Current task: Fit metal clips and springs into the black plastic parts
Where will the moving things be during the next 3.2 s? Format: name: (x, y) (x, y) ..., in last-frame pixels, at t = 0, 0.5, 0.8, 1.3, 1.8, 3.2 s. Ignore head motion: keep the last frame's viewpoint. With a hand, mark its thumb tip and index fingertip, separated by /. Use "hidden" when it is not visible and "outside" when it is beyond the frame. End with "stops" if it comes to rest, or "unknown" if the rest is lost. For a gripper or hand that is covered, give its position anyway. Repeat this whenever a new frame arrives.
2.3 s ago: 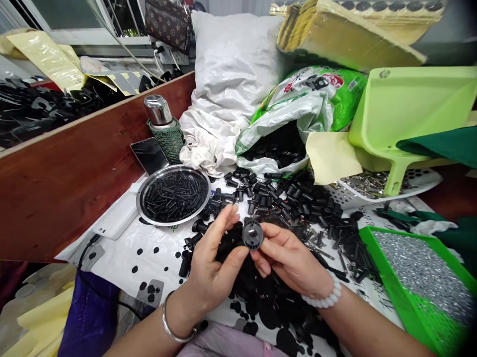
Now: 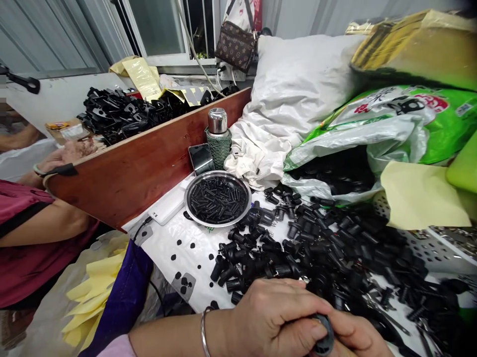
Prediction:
black plastic disc with slot: hidden hidden hidden (183, 235) (257, 276) (293, 280)
left hand: (326, 331)/(341, 318) (204, 227)/(201, 208) (179, 205)/(181, 201) (181, 236)/(183, 234) (252, 267)/(254, 266) (290, 276)/(284, 274)

